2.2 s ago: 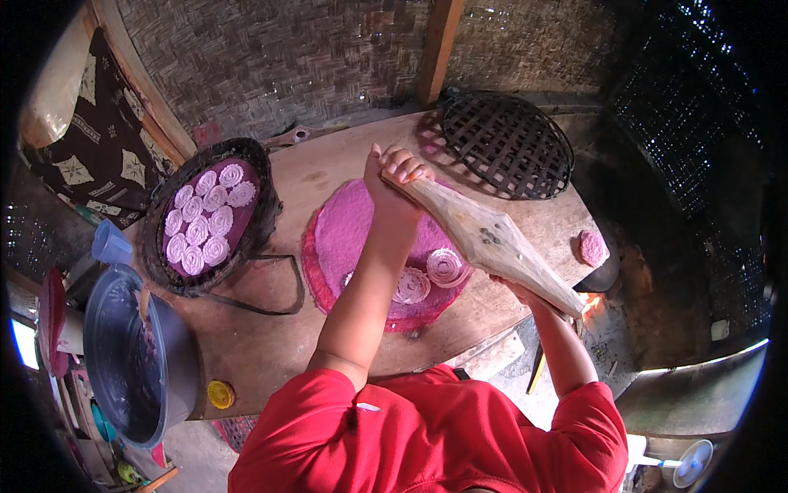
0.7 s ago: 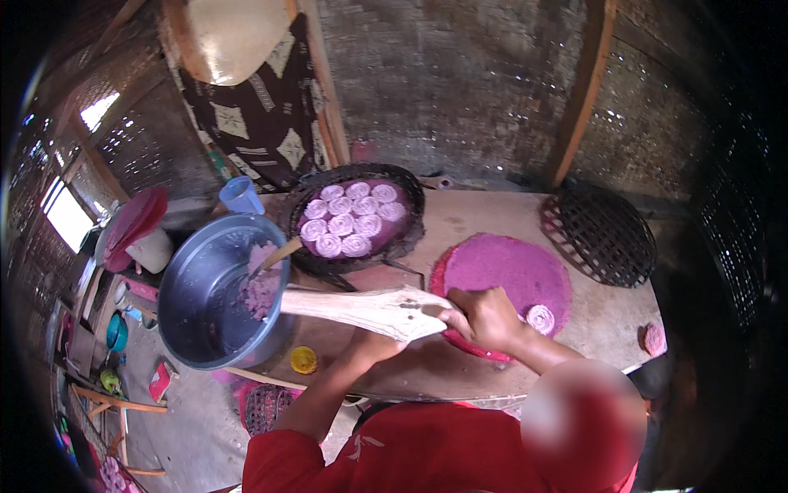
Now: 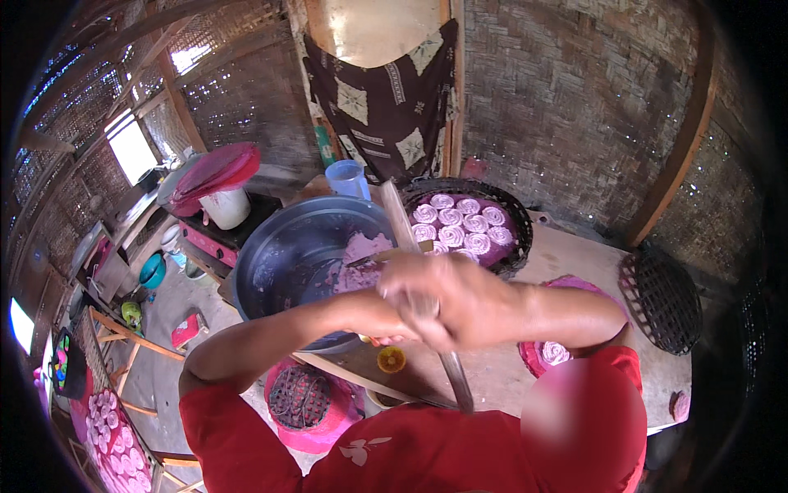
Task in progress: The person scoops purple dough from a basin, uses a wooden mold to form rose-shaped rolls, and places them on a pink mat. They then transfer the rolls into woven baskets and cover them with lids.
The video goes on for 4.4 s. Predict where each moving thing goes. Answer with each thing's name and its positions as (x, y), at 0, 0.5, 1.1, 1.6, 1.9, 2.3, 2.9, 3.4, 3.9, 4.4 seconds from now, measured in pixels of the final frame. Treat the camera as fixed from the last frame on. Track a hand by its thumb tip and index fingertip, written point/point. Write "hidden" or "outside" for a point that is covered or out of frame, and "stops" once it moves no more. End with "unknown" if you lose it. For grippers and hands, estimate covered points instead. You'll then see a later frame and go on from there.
wooden press mold with orange tube: (425, 302) (276, 217) (311, 233) (311, 240) (281, 211) (311, 204) (284, 179) (290, 182) (293, 197) (292, 196)
wooden press plunger: (425, 308) (374, 187) (251, 219) (243, 222) (226, 233) (227, 217) (236, 234) (231, 235) (217, 212) (218, 232)
wooden spatula: (384, 256) (384, 256) (368, 268) (381, 293) (361, 224) (355, 188) (332, 133) (339, 180) (352, 200) (344, 192)
left hand: (432, 334)/(430, 329) (279, 225)/(279, 201) (310, 212)/(302, 199) (312, 220)/(305, 210) (293, 206)/(285, 191) (319, 193)/(303, 179) (312, 176)/(302, 166) (301, 170)/(290, 164) (299, 180)/(287, 173) (309, 195)/(303, 184)
right hand: (395, 312)/(376, 276) (441, 159)/(427, 164) (383, 274)/(381, 271) (397, 289)/(399, 289) (412, 234)/(396, 228) (405, 204)/(392, 191) (392, 197)/(376, 158) (364, 222)/(362, 207) (397, 222)/(380, 212) (407, 219)/(383, 191)

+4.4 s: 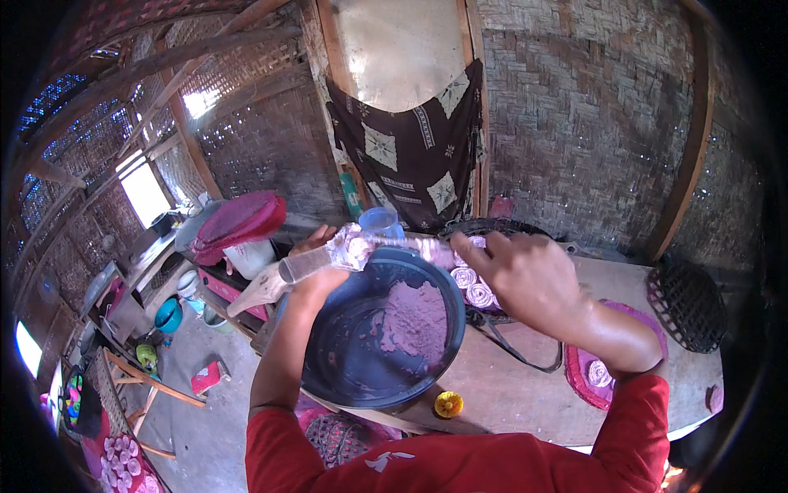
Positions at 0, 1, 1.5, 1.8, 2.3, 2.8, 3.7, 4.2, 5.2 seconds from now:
wooden press mold with orange tube: (342, 250) (365, 280) (344, 228) (344, 237) (211, 221) (223, 234) (312, 291) (476, 280) (628, 350)
wooden press plunger: (262, 288) (281, 295) (288, 290) (284, 295) (290, 238) (307, 238) (441, 350) (564, 335) (660, 313)
wooden spatula: (419, 248) (407, 286) (384, 241) (400, 244) (386, 271) (355, 285) (454, 289) stops
left hand: (360, 248)/(353, 237) (378, 271)/(370, 258) (368, 226)/(357, 214) (363, 229)/(354, 221) (233, 209)/(227, 199) (248, 226)/(247, 222) (331, 283)/(335, 284) (490, 276)/(498, 287) (641, 370)/(653, 350)
right hand: (482, 271)/(457, 245) (455, 293)/(426, 272) (415, 285)/(407, 259) (428, 279)/(419, 262) (424, 300)/(411, 289) (388, 321)/(376, 307) (445, 301)/(399, 317) (587, 312)/(562, 305) (661, 346)/(664, 300)

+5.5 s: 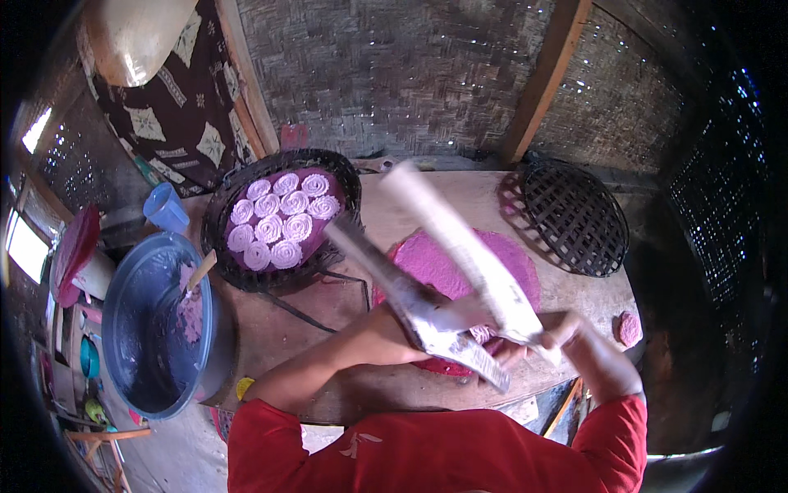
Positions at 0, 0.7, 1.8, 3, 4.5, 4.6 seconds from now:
wooden press mold with orange tube: (425, 316) (452, 265) (425, 254) (438, 271) (468, 267) (467, 266)
wooden press plunger: (474, 259) (493, 234) (454, 230) (452, 244) (485, 245) (484, 246)
left hand: (440, 358)/(453, 325) (413, 160)/(445, 154) (356, 161)/(378, 158) (354, 189)/(364, 187) (385, 188)/(416, 187) (384, 186)/(414, 187)
right hand: (546, 344)/(459, 325) (536, 256)/(479, 294) (497, 256)/(482, 275) (447, 278)/(432, 285) (519, 263)/(505, 281) (521, 263)/(512, 288)

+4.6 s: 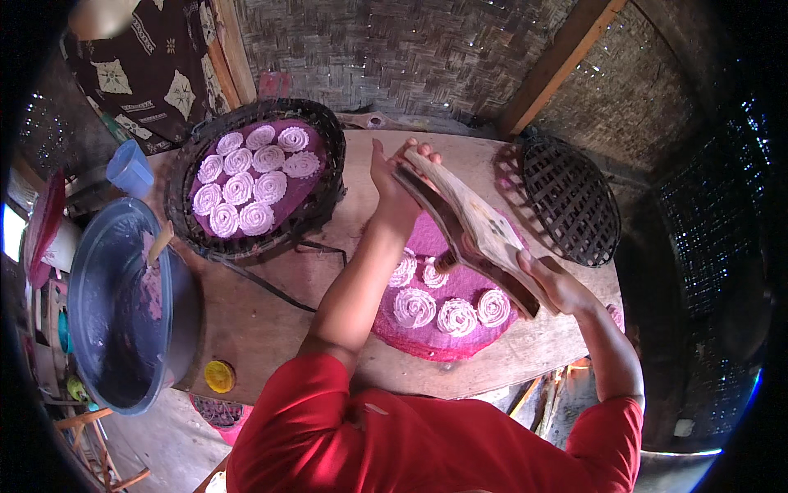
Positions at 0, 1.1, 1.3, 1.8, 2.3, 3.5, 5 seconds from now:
wooden press mold with orange tube: (463, 246) (454, 256) (457, 254) (489, 252) (501, 247) (478, 257) (290, 355)
wooden press plunger: (484, 226) (470, 239) (474, 236) (505, 242) (517, 232) (491, 244) (270, 421)
left hand: (374, 145)/(410, 149) (359, 156)/(378, 163) (364, 141)/(387, 151) (420, 168)/(443, 175) (422, 156)/(447, 165) (402, 152)/(419, 166) (293, 400)/(284, 392)
right hand: (526, 252)/(509, 274) (448, 273)/(443, 271) (454, 263)/(448, 251) (534, 250)/(523, 284) (548, 244)/(539, 285) (481, 272)/(468, 278) (194, 376)/(171, 345)

